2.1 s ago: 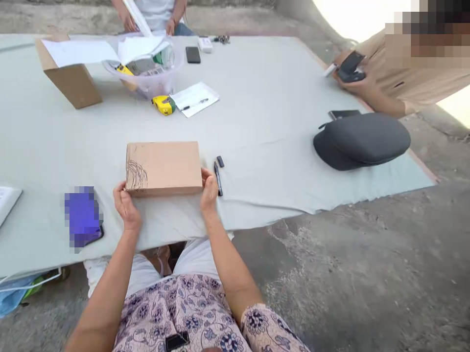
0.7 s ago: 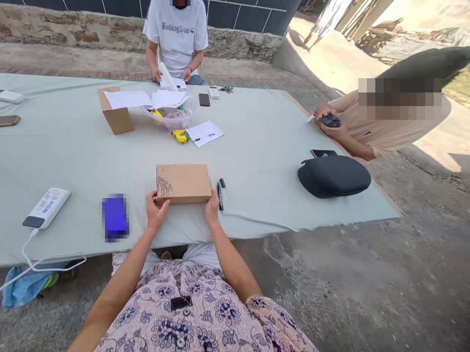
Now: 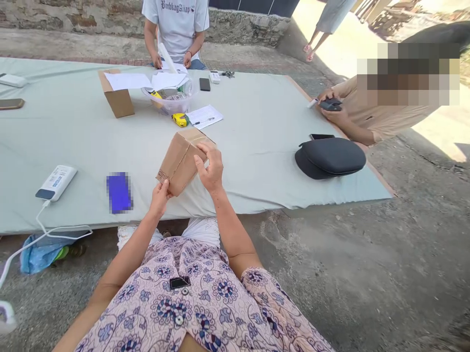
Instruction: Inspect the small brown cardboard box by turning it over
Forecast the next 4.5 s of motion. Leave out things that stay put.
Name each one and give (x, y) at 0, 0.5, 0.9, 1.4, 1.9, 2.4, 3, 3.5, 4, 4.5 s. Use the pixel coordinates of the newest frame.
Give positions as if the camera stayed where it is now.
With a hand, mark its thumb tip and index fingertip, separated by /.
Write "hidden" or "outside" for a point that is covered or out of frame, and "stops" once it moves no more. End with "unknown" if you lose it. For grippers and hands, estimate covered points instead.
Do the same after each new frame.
small brown cardboard box with black scribbles: (184, 161) (180, 161) (177, 152) (177, 148) (177, 151) (176, 150) (176, 153) (180, 160) stops
left hand: (169, 178)/(171, 183) (159, 169)/(150, 157) (181, 161)/(176, 152) (176, 163)/(171, 151) (177, 163)/(172, 151) (176, 164)/(171, 152) (178, 165)/(170, 152) (154, 165)/(155, 160) unknown
right hand: (196, 156)/(195, 147) (189, 164)/(185, 159) (183, 160)/(185, 154) (184, 160)/(184, 149) (185, 161)/(184, 152) (185, 162)/(186, 152) (191, 168)/(192, 154) (196, 172)/(197, 165) (188, 168)/(189, 164) (196, 169)/(194, 165)

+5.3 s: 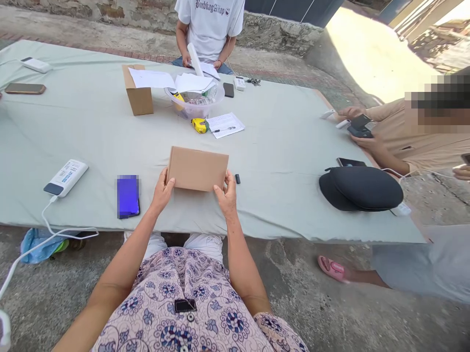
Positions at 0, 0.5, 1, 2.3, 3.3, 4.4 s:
left hand: (174, 178)/(171, 167) (179, 182)/(169, 164) (189, 176)/(172, 163) (181, 174)/(171, 165) (185, 167)/(173, 148) (184, 168)/(173, 148)
right hand: (215, 186)/(226, 171) (217, 177)/(225, 168) (205, 178)/(220, 175) (227, 190)/(229, 184) (213, 176)/(212, 171) (206, 190)/(207, 179)

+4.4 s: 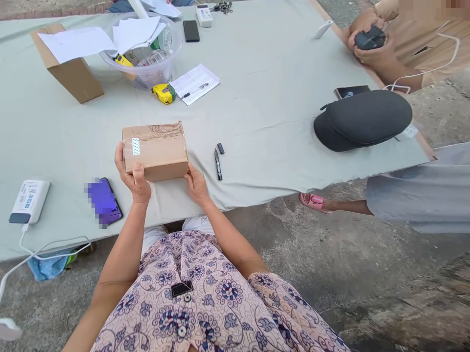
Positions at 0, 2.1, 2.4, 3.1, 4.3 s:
small brown cardboard box with black scribbles: (156, 152) (155, 158) (154, 160) (177, 165) (173, 164)
left hand: (138, 166)/(120, 143) (140, 172)/(125, 150) (139, 171)/(126, 151) (143, 180)/(142, 175) (129, 174)/(134, 162)

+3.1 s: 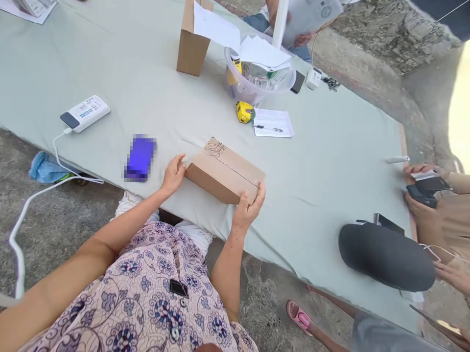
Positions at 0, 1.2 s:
left hand: (186, 162)/(185, 156) (192, 152)/(196, 143)
right hand: (247, 192)/(261, 183) (222, 196)/(234, 190)

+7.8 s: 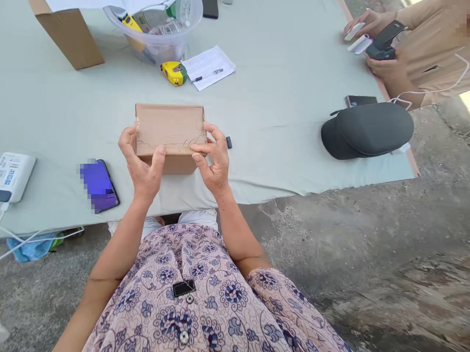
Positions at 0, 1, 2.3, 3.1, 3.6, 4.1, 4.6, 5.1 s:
small brown cardboard box with black scribbles: (170, 137) (161, 134) (173, 146) (173, 147) (167, 149) (183, 148) (176, 148) (176, 151)
left hand: (164, 149)/(136, 126) (151, 147)/(138, 127) unknown
right hand: (196, 154)/(189, 148) (187, 169)/(191, 155) (198, 159)/(200, 148) (209, 168)/(209, 152) (200, 172)/(202, 161) (203, 168)/(201, 157) (196, 169)/(195, 159) (209, 172)/(206, 156)

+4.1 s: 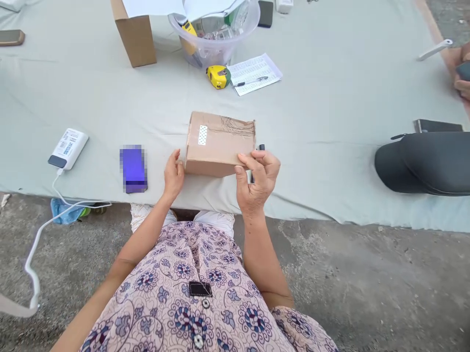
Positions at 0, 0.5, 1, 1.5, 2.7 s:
small brown cardboard box with black scribbles: (220, 145) (218, 142) (216, 145) (222, 149) (223, 134)
left hand: (184, 157)/(179, 149) (207, 163)/(205, 140) (203, 167)/(199, 147) (202, 161)/(196, 137) (202, 161)/(185, 130)
right hand: (240, 166)/(239, 156) (233, 166)/(233, 156) (246, 171)/(245, 155) (249, 163)/(249, 135) (219, 170)/(219, 157)

